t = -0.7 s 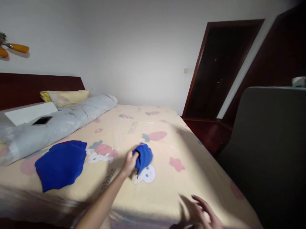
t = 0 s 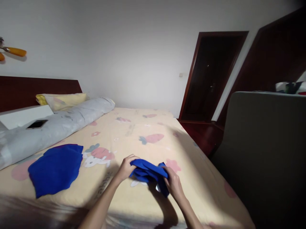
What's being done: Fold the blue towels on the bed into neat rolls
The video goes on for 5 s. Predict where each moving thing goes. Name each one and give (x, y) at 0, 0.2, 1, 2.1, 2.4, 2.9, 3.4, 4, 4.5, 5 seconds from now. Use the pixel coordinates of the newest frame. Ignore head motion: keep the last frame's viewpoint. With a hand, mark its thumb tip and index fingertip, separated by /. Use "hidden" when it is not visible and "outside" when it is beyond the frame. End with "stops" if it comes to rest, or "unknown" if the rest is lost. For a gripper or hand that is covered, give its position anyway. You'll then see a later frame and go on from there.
blue towel: (150, 173) (149, 166) (145, 150) (149, 168) (147, 163) (141, 165) (148, 182) (145, 183) (145, 181) (145, 175)
left hand: (137, 167)/(143, 163) (132, 156)/(138, 152) (124, 137)/(129, 133) (128, 182)/(134, 174) (151, 171)/(151, 161) (102, 154)/(104, 154) (89, 176)/(87, 173) (110, 177)/(111, 170) (99, 150)/(99, 152) (102, 147)/(101, 149)
right hand: (165, 178)/(160, 171) (168, 165)/(163, 157) (168, 147)/(163, 143) (173, 182)/(165, 176) (156, 172)/(151, 162) (171, 176)/(169, 175) (203, 190)/(204, 190) (184, 163)/(184, 162) (185, 159)/(188, 161) (186, 153)/(189, 154)

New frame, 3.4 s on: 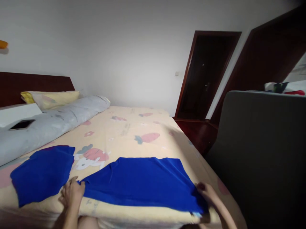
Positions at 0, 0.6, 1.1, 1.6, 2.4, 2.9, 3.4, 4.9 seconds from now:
blue towel: (143, 183) (140, 183) (140, 180) (140, 173) (140, 177) stops
left hand: (81, 180)/(78, 177) (103, 179)/(105, 172) (92, 151)/(92, 153) (95, 148)/(94, 150) (99, 178)/(100, 170) (82, 200)/(63, 192) (96, 192)/(95, 180) (89, 198)/(83, 187)
right hand: (197, 188)/(198, 189) (179, 162)/(179, 161) (180, 157)/(183, 160) (181, 152)/(184, 153) (175, 185)/(173, 174) unknown

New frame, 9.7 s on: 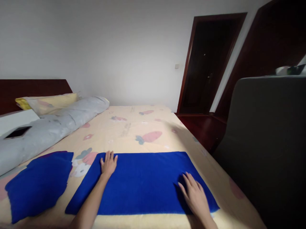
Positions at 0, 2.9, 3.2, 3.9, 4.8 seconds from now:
blue towel: (145, 182) (145, 182) (144, 178) (129, 163) (132, 158)

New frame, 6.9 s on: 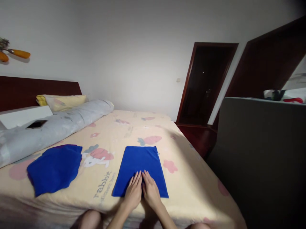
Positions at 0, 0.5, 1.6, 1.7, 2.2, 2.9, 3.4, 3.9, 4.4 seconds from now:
left hand: (139, 187)/(143, 176) (122, 187)/(124, 175) (136, 160)/(137, 155) (133, 158)/(133, 153) (138, 156)/(138, 150) (140, 183)/(144, 172) (115, 198)/(121, 192) (111, 194)/(119, 192) (111, 194)/(121, 192)
right hand: (145, 185)/(142, 174) (153, 186)/(158, 175) (143, 159)/(144, 154) (147, 156)/(149, 152) (142, 156)/(143, 152) (144, 180)/(142, 171) (165, 199)/(162, 189) (167, 195)/(163, 193) (164, 193)/(161, 192)

